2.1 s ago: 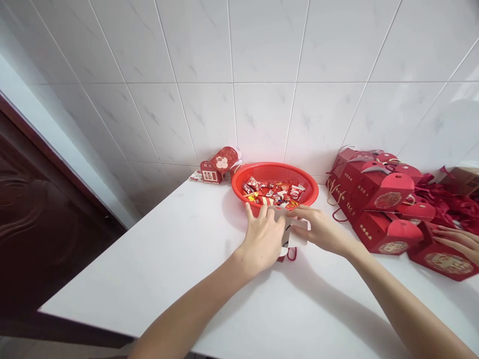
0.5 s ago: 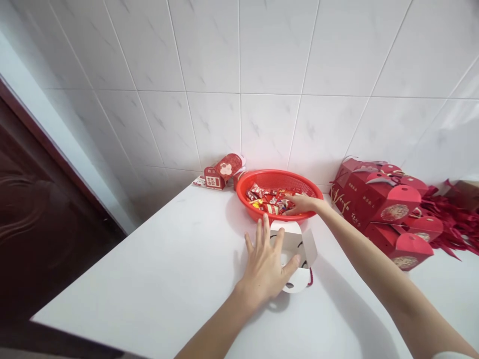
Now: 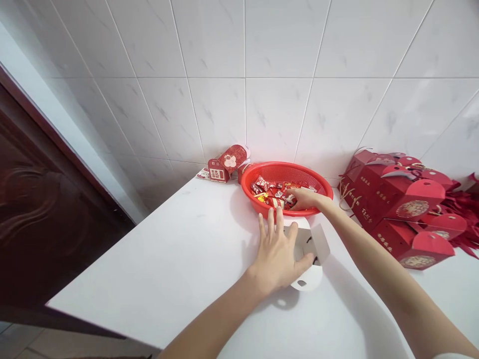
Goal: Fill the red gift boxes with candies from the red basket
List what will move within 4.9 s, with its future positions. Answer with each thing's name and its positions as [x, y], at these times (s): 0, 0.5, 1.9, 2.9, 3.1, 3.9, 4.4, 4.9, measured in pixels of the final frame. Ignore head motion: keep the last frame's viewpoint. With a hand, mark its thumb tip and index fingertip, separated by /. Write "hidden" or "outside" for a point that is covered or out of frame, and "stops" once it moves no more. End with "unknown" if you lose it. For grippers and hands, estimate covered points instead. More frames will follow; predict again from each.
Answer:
handful of wrapped candies: hidden hidden [308, 185] [297, 186] [293, 183] [302, 181] [295, 182] [291, 183]
left hand: [312, 254]/[295, 227] [304, 225]/[300, 220] [297, 185]/[294, 187] [287, 185]/[285, 193] [285, 183]/[285, 190] [286, 189]/[283, 178] [282, 186]/[281, 177] [289, 188]/[285, 178]
right hand: [290, 211]/[283, 199] [294, 209]/[285, 202] [304, 172]/[303, 175] [298, 179]/[295, 174] [297, 185]/[295, 173] [307, 177]/[310, 168] [300, 178]/[297, 177] [296, 184]/[292, 183]

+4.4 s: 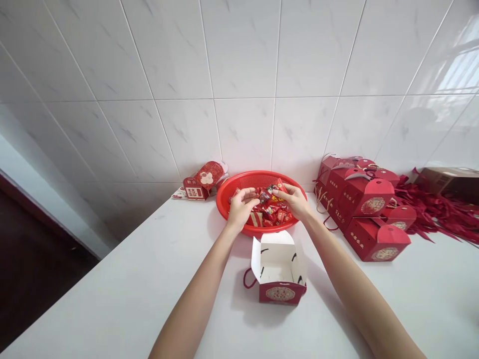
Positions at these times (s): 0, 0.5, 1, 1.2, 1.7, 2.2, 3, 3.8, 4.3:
handful of wrapped candies: [268, 195] [264, 197] [263, 201] [263, 200] [262, 199] [260, 191] [265, 214] [281, 277] [281, 277]
left hand: [258, 200]/[256, 190] [264, 201]/[260, 191] [264, 202]/[259, 192] [264, 201]/[259, 191] [263, 200]/[257, 190] [259, 194]/[251, 186] [268, 227]/[256, 204] [256, 254]/[261, 246] [265, 250]/[266, 243]
right hand: [272, 191]/[270, 190] [268, 197]/[266, 196] [267, 200]/[269, 201] [267, 197]/[268, 199] [270, 215]/[272, 209] [273, 195]/[278, 198] [276, 221]/[283, 218] [283, 248]/[276, 243] [305, 259]/[316, 253]

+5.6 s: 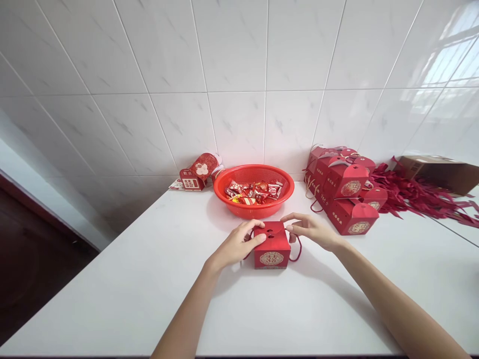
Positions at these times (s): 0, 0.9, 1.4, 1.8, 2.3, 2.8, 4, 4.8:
red gift box with red cord handles: [271, 246] [272, 247] [271, 247] [280, 253] [308, 245] [361, 230] [376, 195] [371, 196]
left hand: [265, 236]/[265, 230] [267, 238]/[265, 229] [261, 223]/[262, 214] [294, 251]/[297, 224] [284, 261]/[289, 241] [282, 280]/[287, 283] [276, 283]/[281, 289] [278, 289]/[284, 293]
right hand: [287, 227]/[281, 225] [273, 248]/[271, 243] [286, 226]/[286, 225] [268, 235]/[271, 243] [333, 203]/[329, 212] [381, 199]/[382, 207] [373, 177]/[375, 178] [362, 190]/[369, 187]

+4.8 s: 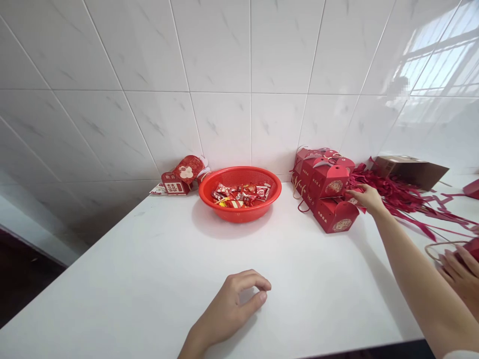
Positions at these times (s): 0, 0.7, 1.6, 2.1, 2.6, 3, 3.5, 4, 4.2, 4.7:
red gift box with tan rope handles: [180, 177] [180, 177] [180, 175] [174, 178] [148, 197] [204, 210] [245, 239] [250, 247] [252, 249] [250, 243]
left hand: [265, 295]/[272, 299] [233, 256]/[236, 257] [178, 175]/[173, 168] [164, 170]/[164, 171] [130, 173]/[132, 175] [161, 193]/[163, 196] [242, 217]/[236, 226] [239, 267]/[242, 233] [242, 277]/[241, 226] [236, 256]/[242, 223]
right hand: [343, 190]/[349, 186] [240, 268]/[239, 271] unknown

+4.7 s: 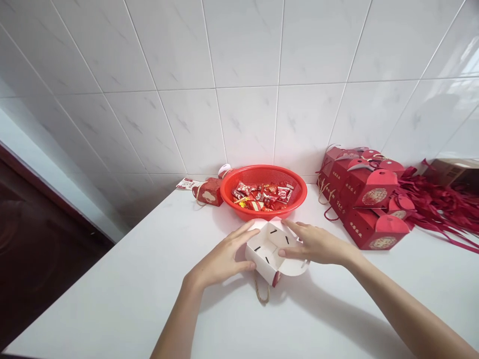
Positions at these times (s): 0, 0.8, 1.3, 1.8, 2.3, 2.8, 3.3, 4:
red and white candy packet: hidden [282, 194] [254, 190] [226, 218] [232, 222] [231, 221] [231, 222] [235, 223]
left hand: [256, 263]/[263, 227] [249, 243]/[254, 232] [241, 228]/[235, 208] [236, 222]/[237, 219] [240, 226]/[240, 224] [239, 227]/[237, 228] [239, 227]/[238, 226] [243, 229]/[242, 223]
right hand: [278, 252]/[281, 231] [282, 204]/[276, 197] [255, 190]/[253, 181] [263, 186]/[259, 185] [267, 205]/[262, 203] [264, 212]/[261, 209] [270, 211]/[261, 206] [274, 197]/[274, 191]

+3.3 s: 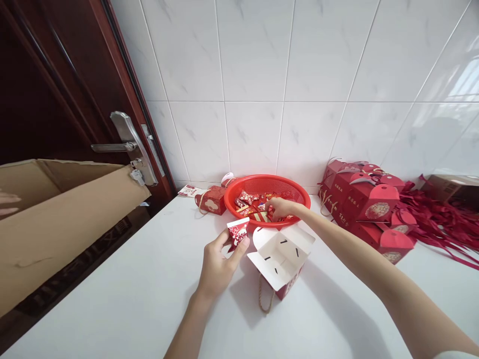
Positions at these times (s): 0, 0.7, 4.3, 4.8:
red and white candy packet: [238, 232] [243, 233] [258, 244] [258, 245]
small red wrapped candy: hidden [284, 201] [277, 267] [277, 267]
left hand: [246, 238]/[244, 236] [251, 239]/[249, 234] [264, 252]/[263, 250] [264, 253]/[262, 253]
right hand: [275, 221]/[265, 216] [280, 207]/[279, 201] [264, 206]/[262, 203] [250, 208]/[250, 205]

